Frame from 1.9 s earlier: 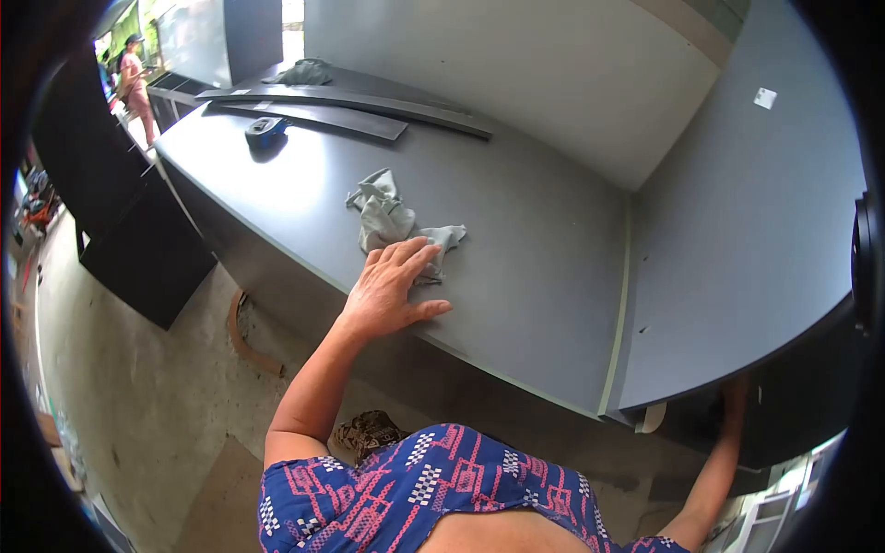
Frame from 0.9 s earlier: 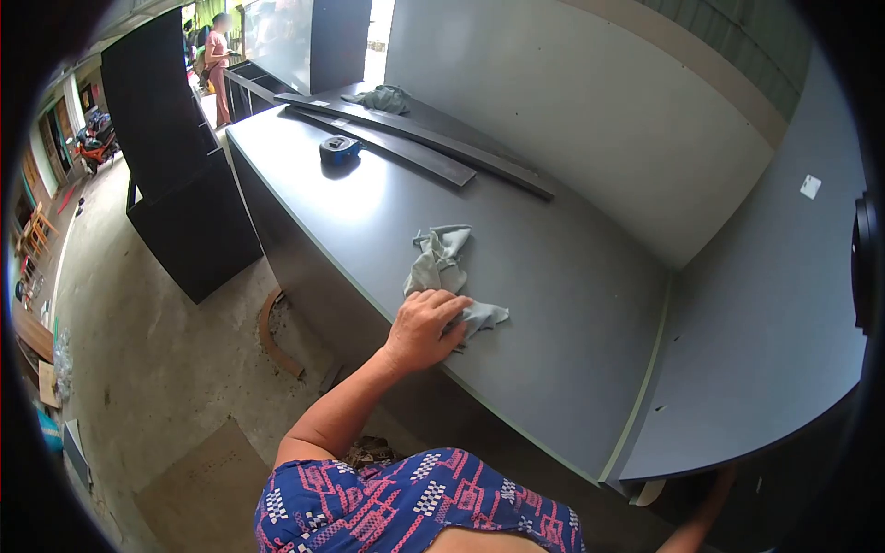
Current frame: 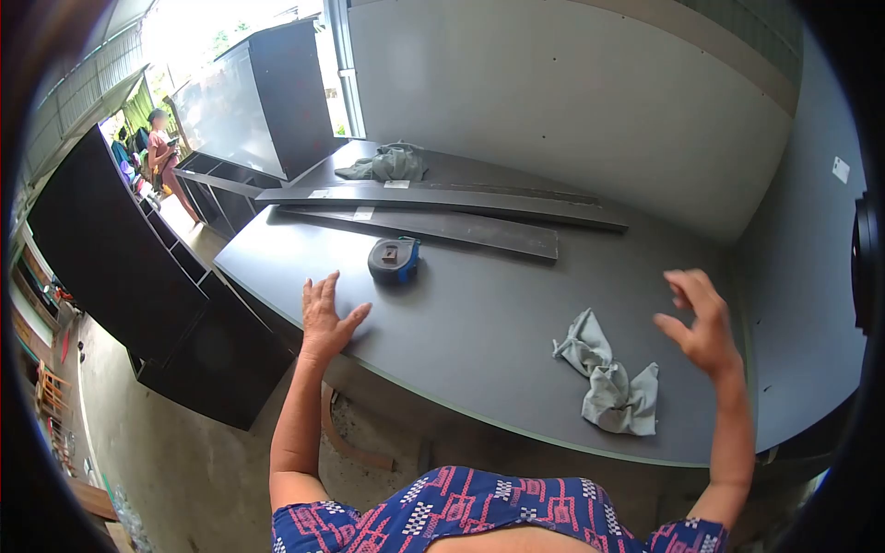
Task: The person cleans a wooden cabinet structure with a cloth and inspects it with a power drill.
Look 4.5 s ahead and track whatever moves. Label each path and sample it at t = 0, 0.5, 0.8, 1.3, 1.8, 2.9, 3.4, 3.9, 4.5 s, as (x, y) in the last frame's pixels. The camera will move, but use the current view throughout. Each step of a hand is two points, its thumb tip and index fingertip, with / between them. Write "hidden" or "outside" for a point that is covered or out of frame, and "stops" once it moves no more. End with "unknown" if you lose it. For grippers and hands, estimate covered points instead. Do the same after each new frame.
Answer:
long wide grey board strip: (442, 200) (439, 202) (439, 203) (435, 204) (447, 209) (437, 239) (436, 234) (440, 234) (454, 242)
shorter grey board strip: (436, 229) (436, 229) (436, 229) (436, 229) (436, 229) (414, 254) stops
thin dark strip with white label: (477, 189) (477, 189) (477, 189) (463, 182) (459, 189) (474, 211) (465, 212) (472, 211) (476, 215)
left hand: (366, 308)/(336, 275) (373, 305)/(340, 274) (374, 304)/(341, 275) (375, 307)/(341, 277) (375, 306)/(341, 277) (380, 298)/(347, 267) (387, 304)/(349, 263) stops
right hand: (662, 321)/(672, 279) (495, 221)/(514, 184) (478, 223)/(496, 186) (475, 211)/(498, 182) (464, 221)/(486, 190) (460, 267)/(488, 226) (462, 266)/(487, 225) (463, 266)/(484, 225) (472, 223)/(495, 211)

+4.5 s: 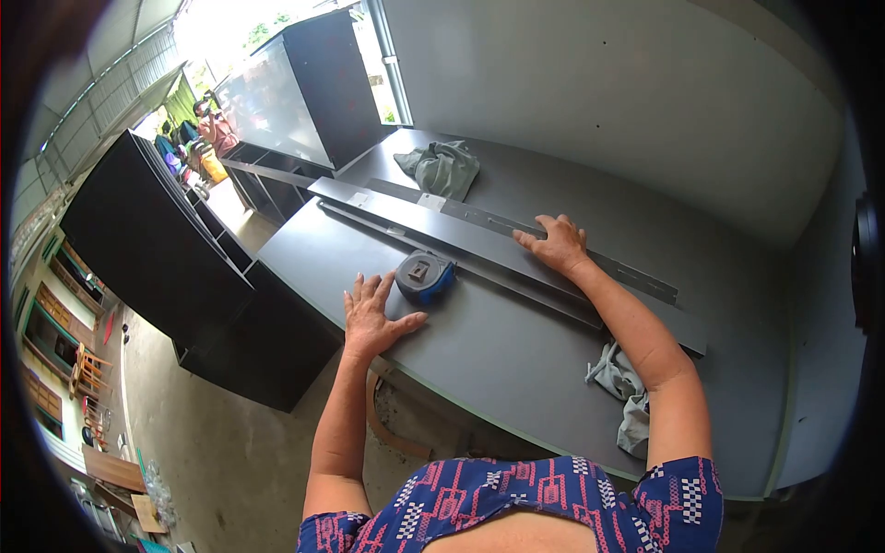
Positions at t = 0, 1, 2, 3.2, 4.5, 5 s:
small light grey cloth: (625, 394) (625, 394) (625, 394) (625, 394) (625, 394) (645, 393)
large grey-green rag: (441, 167) (441, 167) (427, 146) (288, 151) (347, 252) (347, 252)
thin dark strip with white label: (517, 231) (512, 209) (507, 229) stops
right hand: (514, 238)/(539, 222) (529, 216)/(541, 213) (461, 174)/(463, 158) (278, 108)/(292, 62) (464, 338)/(457, 282) (582, 387)/(596, 356)

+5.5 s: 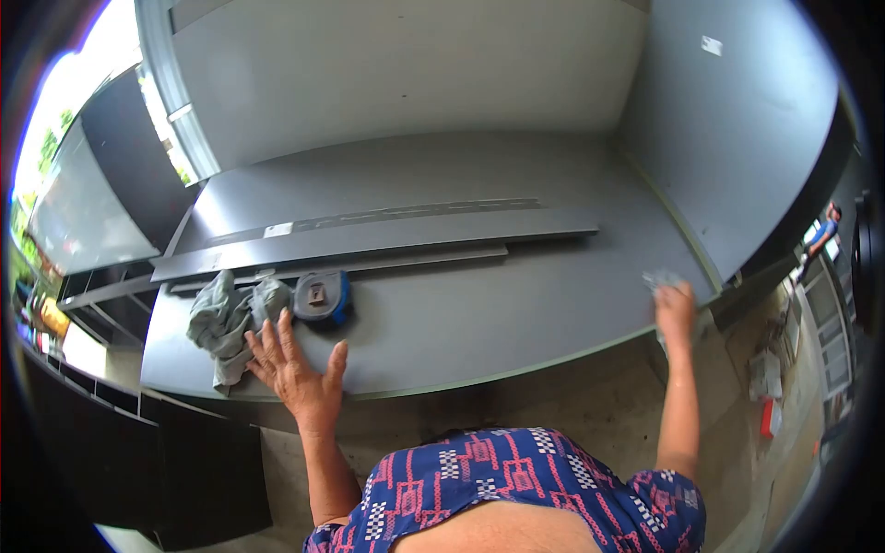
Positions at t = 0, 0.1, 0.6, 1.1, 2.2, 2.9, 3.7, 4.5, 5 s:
small light grey cloth: (664, 286) (677, 340) (495, 127) (335, 197) (670, 266) (503, 150) (555, 141) (671, 227) (720, 330)
right hand: (660, 293)/(662, 285) (686, 301)/(692, 302) (500, 68)/(501, 80) (328, 219)/(328, 202) (662, 267)/(669, 260) (498, 149)/(504, 140) (528, 143)/(536, 137) (649, 226)/(651, 223) (729, 327)/(730, 312)

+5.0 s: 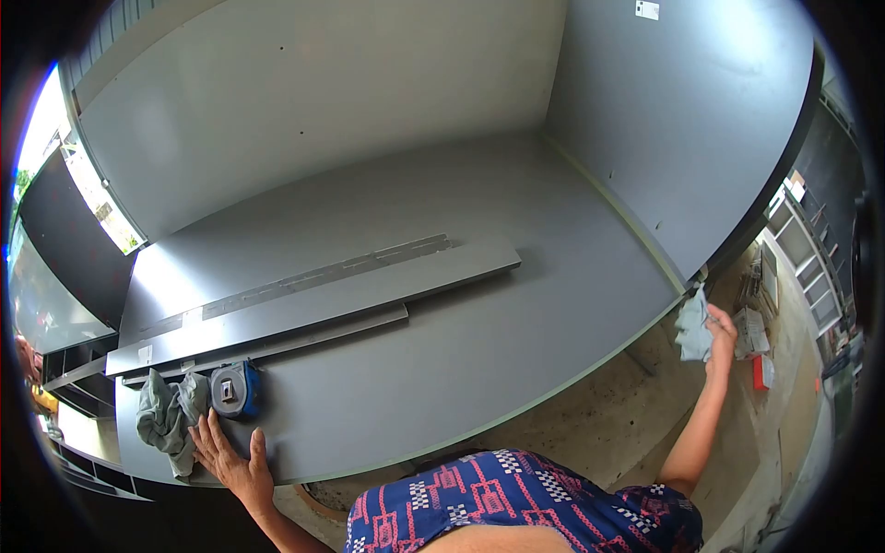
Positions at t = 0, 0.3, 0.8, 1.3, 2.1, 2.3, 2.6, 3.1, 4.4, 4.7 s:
small light grey cloth: (694, 326) (675, 278) (418, 172) (482, 161) (679, 289) (681, 347) (692, 309) (497, 190) hidden (629, 281)
right hand: (704, 326)/(704, 309) (687, 266)/(686, 251) (407, 164)/(409, 149) (459, 175)/(469, 158) (660, 301)/(668, 299) (697, 323)/(693, 330) (698, 281)/(699, 287) (499, 178)/(499, 169) unknown

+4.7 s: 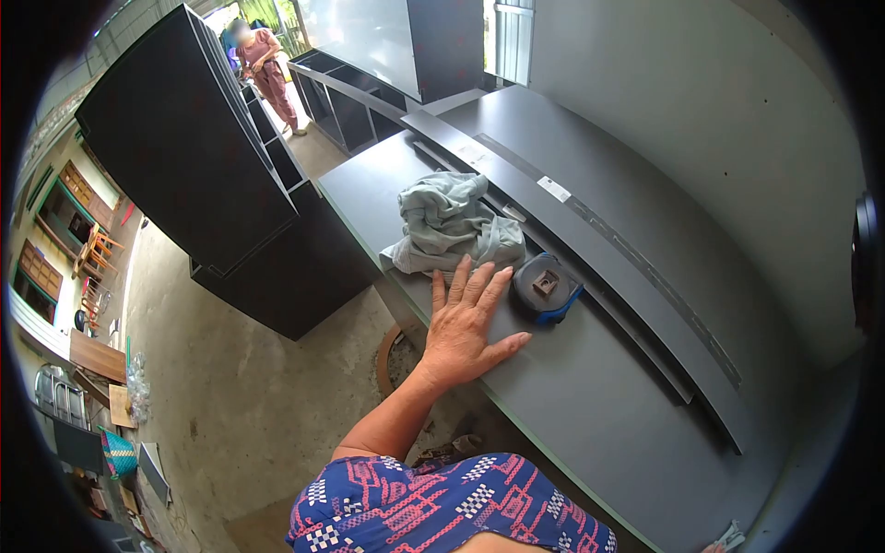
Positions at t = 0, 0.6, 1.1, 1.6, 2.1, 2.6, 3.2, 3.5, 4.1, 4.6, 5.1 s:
small light grey cloth: (730, 536) (730, 535) (730, 535) (728, 540) (725, 543) (726, 542) (726, 541) (726, 541) (725, 539) (775, 468) (761, 332)
right hand: (718, 543)/(716, 545) (718, 543)/(716, 544) (718, 543)/(721, 544) (719, 544)/(722, 543) (711, 552)/(717, 551) (711, 551)/(718, 550) (711, 550)/(718, 549) (712, 549)/(718, 549) (706, 549)/(717, 546) (776, 474)/(783, 465) (744, 345)/(752, 323)

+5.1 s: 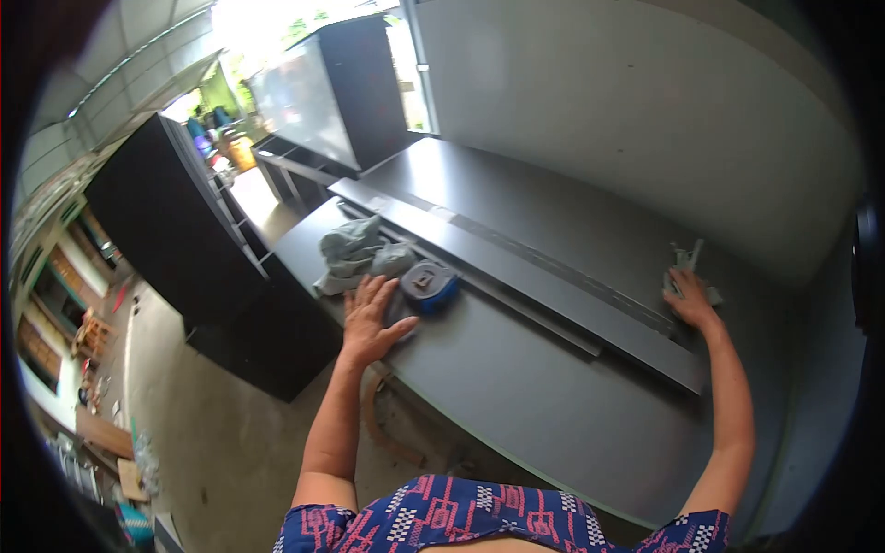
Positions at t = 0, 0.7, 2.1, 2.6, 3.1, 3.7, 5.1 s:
small light grey cloth: (687, 274) (776, 292) (775, 446) (750, 491) (748, 507) (678, 528) (678, 444)
left hand: (415, 323)/(393, 281) (420, 327)/(393, 281) (404, 323)/(383, 283) stops
right hand: (670, 292)/(676, 269) (761, 299)/(765, 286) (757, 430)/(773, 430) (742, 464)/(757, 467) (735, 475)/(747, 477) (682, 521)/(696, 524) (662, 455)/(694, 442)

